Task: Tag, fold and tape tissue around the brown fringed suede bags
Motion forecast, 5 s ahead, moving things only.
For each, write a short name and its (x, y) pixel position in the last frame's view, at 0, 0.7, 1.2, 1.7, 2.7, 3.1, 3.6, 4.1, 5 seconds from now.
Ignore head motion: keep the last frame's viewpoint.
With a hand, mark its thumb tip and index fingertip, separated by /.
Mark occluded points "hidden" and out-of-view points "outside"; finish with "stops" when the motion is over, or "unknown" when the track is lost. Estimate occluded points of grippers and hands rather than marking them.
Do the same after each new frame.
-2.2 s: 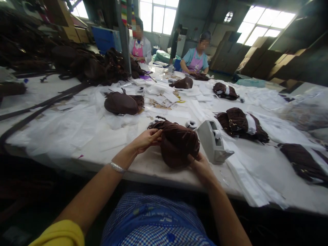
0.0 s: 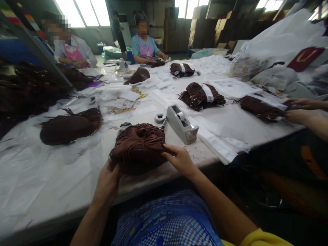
brown fringed suede bag: (138, 147) (139, 148) (140, 148) (140, 153) (134, 154) (135, 150) (132, 146) (133, 150) (137, 163)
left hand: (125, 158)/(123, 151) (129, 158)/(127, 151) (115, 167)/(111, 167) (109, 178)/(107, 169) (119, 173)/(110, 164) (124, 176)/(120, 165) (142, 178)/(145, 168) (138, 168)/(144, 159) (143, 193)/(149, 181)
right hand: (162, 153)/(160, 145) (160, 161)/(156, 150) (171, 150)/(173, 150) (165, 159)/(167, 148) (159, 156)/(160, 147) (156, 153)/(157, 149) (148, 180)/(139, 172) (154, 161)/(151, 163) (173, 160)/(170, 154)

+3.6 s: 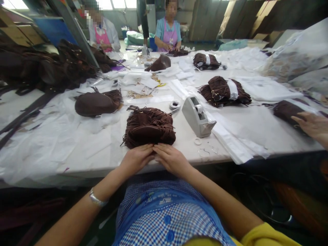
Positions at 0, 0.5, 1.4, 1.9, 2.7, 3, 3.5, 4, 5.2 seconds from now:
brown fringed suede bag: (149, 128) (150, 132) (152, 144) (151, 142) (148, 138) (151, 141) stops
left hand: (154, 158)/(157, 150) (152, 149)/(158, 142) (154, 170)/(160, 161) (160, 155)/(166, 143) (167, 155)/(170, 153) (143, 155)/(150, 148) (131, 120)/(130, 130) (137, 120)/(135, 121) (153, 152)/(151, 137)
right hand: (160, 160)/(153, 152) (167, 145)/(163, 147) (186, 148)/(183, 142) (174, 128)/(173, 125) (152, 139)/(146, 132) (143, 137)/(144, 123) (143, 138)/(140, 126) (144, 138)/(141, 129) (162, 140)/(151, 138)

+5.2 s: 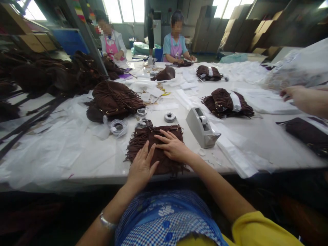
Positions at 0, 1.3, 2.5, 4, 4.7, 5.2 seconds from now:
left hand: (157, 160)/(156, 145) (154, 167)/(164, 153) (157, 166)/(162, 160) (157, 166)/(162, 160) (157, 168)/(160, 161) (149, 178)/(153, 175)
right hand: (166, 148)/(156, 145) (196, 160)/(195, 150) (175, 139)/(174, 138) (184, 130)/(182, 126) (158, 154)/(151, 151) (157, 154)/(151, 152)

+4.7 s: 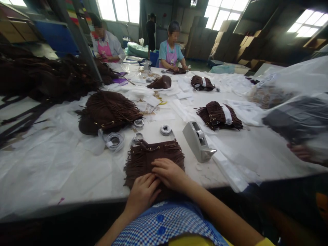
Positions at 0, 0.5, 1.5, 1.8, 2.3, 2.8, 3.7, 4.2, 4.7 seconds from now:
brown fringed suede bag: (154, 167) (153, 173) (154, 162) (154, 160) (155, 162) (155, 157) (154, 157) (154, 158) (153, 162)
left hand: (158, 188)/(160, 181) (150, 202)/(153, 197) (158, 147)/(152, 154) (157, 146)/(152, 153) (154, 145)/(158, 149) (153, 159)/(161, 156) (170, 145)/(173, 149) (169, 151)/(172, 153) (165, 146)/(168, 149)
right hand: (158, 174)/(152, 171) (158, 175)/(152, 173) (166, 149)/(167, 151) (172, 143)/(173, 149) (177, 144)/(175, 146) (166, 157)/(160, 155) (170, 157)/(166, 159) (170, 160)/(166, 161) (170, 162)/(166, 164)

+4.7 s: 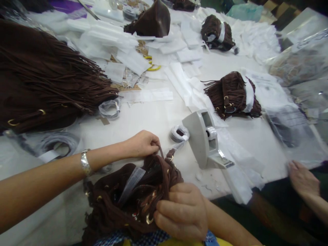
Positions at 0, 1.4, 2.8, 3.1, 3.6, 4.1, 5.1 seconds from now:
brown fringed suede bag: (132, 200) (136, 193) (134, 189) (127, 194) (135, 190) (136, 187) (138, 187)
left hand: (155, 149)/(160, 153) (133, 155)/(137, 157) (97, 170)/(107, 176) (94, 180)/(107, 188) (89, 185)/(107, 188) unknown
right hand: (163, 222)/(156, 218) (167, 206)/(160, 201) (146, 210)/(148, 192) (141, 211)/(135, 197) outside/(106, 220) (113, 237)/(111, 214) (111, 236)/(125, 217)

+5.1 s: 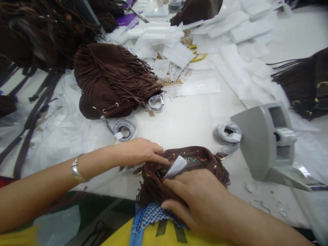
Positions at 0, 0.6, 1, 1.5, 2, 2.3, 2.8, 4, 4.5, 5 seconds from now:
brown fringed suede bag: (180, 175) (182, 184) (180, 182) (178, 181) (174, 180) (177, 182) (177, 176) (177, 170) (178, 174) (178, 172)
left hand: (155, 159)/(170, 166) (162, 154)/(169, 160) (150, 173)/(154, 162) (145, 158)/(151, 147) (181, 199)/(182, 179) (179, 208)/(184, 193) (174, 202)/(187, 194) (146, 183)/(140, 172) (149, 181)/(145, 180) (143, 181)/(146, 166)
right hand: (163, 206)/(171, 196) outside/(185, 226) (199, 171)/(204, 164) (191, 149)/(197, 147) (194, 185)/(191, 166) (201, 203)/(194, 193) (233, 219)/(218, 214) (217, 187)/(215, 184) (222, 191)/(219, 189) (231, 201)/(240, 200)

